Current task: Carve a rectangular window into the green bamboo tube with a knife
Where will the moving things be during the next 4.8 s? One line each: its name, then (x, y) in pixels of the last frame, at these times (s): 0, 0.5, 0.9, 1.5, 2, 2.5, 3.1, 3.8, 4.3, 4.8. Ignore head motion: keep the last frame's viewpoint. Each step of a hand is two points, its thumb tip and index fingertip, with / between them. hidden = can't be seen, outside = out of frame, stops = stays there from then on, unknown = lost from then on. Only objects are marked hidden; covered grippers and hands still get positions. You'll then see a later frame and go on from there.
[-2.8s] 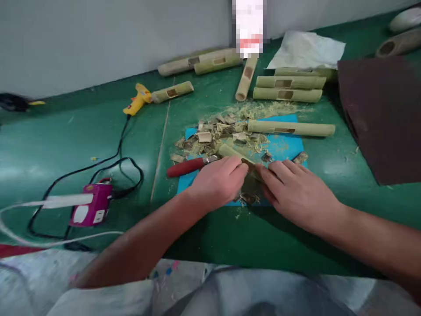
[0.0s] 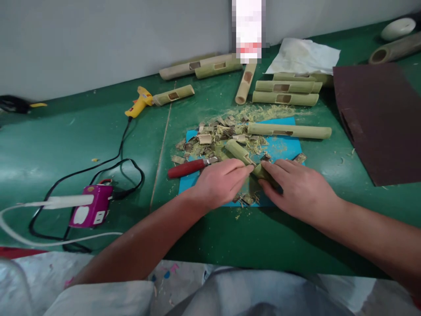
small pale bamboo sliver: (252, 166) (251, 164) (242, 153) (237, 149) (234, 145) (233, 143) (246, 157) (248, 158) (245, 158) (241, 151)
left hand: (245, 172)/(250, 165) (245, 169)/(250, 161) (243, 166)/(249, 160) (241, 164)/(247, 158) (239, 158)/(243, 153) (236, 156)/(241, 151) (237, 156)/(242, 152) (238, 158)/(244, 153) (236, 157)/(243, 153) (236, 155)/(241, 150)

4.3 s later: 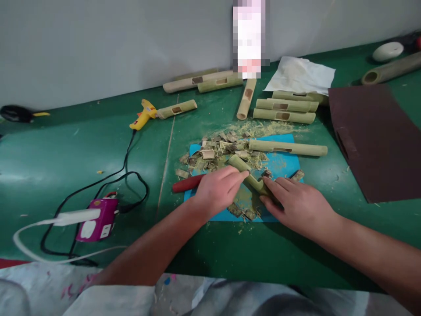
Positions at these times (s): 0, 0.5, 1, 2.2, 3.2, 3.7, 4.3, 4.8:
small pale bamboo sliver: (246, 174) (243, 167) (240, 164) (237, 163) (234, 165) (234, 159) stops
left hand: (238, 174)/(244, 168) (238, 172)/(243, 166) (235, 168)/(240, 163) (235, 169)/(239, 163) (232, 171)/(237, 164) (233, 166)/(237, 159) stops

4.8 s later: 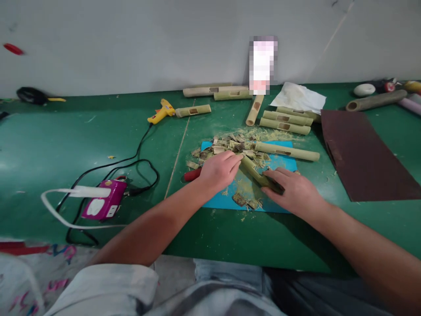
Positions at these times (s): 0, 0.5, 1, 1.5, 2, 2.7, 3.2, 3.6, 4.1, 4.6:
small pale bamboo sliver: (241, 156) (243, 161) (240, 158) (247, 164) (254, 172) (252, 170) (250, 168) (246, 160) (244, 159) (243, 158)
left hand: (238, 162)/(242, 157) (243, 164)/(246, 161) (244, 167)/(246, 163) (245, 168)/(246, 164) (246, 169)/(250, 165) (250, 174)/(253, 171) (248, 172)/(251, 168) stops

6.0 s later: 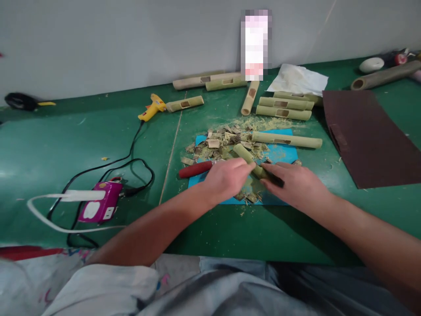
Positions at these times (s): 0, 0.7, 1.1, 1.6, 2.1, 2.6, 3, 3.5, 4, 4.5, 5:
small pale bamboo sliver: (253, 165) (241, 150) (253, 163) (252, 164) (247, 157) (246, 157) (253, 165) (251, 161) stops

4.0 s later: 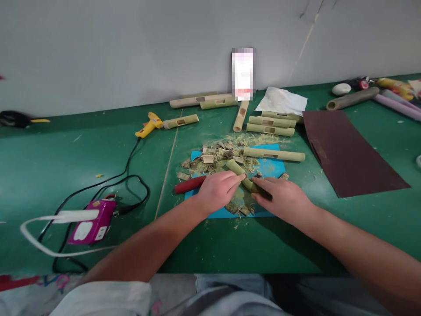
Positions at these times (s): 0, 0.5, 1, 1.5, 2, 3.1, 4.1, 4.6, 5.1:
small pale bamboo sliver: (243, 176) (242, 176) (242, 177) (234, 168) (235, 167) (233, 165) (245, 181) (246, 180) (251, 185)
left hand: (239, 183)/(245, 177) (239, 183)/(245, 177) (239, 183)/(245, 177) (233, 173)/(237, 168) (233, 173)/(237, 168) (231, 171)/(235, 165) (233, 179)/(239, 173) (236, 180)/(243, 176) (239, 183)/(246, 178)
right hand: (257, 194)/(253, 186) (255, 194)/(251, 182) (255, 194)/(250, 182) (254, 194)/(251, 182) (255, 193)/(252, 182) (256, 193)/(253, 180) (255, 194)/(253, 183) (255, 195)/(253, 184) (256, 194)/(260, 194)

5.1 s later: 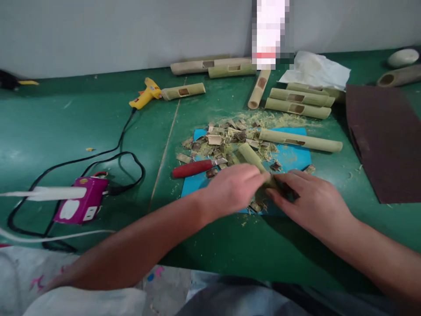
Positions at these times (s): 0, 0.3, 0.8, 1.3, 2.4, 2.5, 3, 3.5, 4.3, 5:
small pale bamboo sliver: (267, 176) (256, 160) (250, 155) (246, 150) (263, 173) (244, 147) (246, 148) (245, 148) (244, 150) (248, 150)
left hand: (253, 173)/(261, 167) (253, 173)/(261, 168) (249, 169)/(256, 164) (247, 166)/(253, 160) (252, 170)/(259, 165) (249, 166)/(254, 162) (248, 166)/(254, 161) (249, 167)/(256, 165) (244, 162)/(250, 157) (252, 171)/(258, 166)

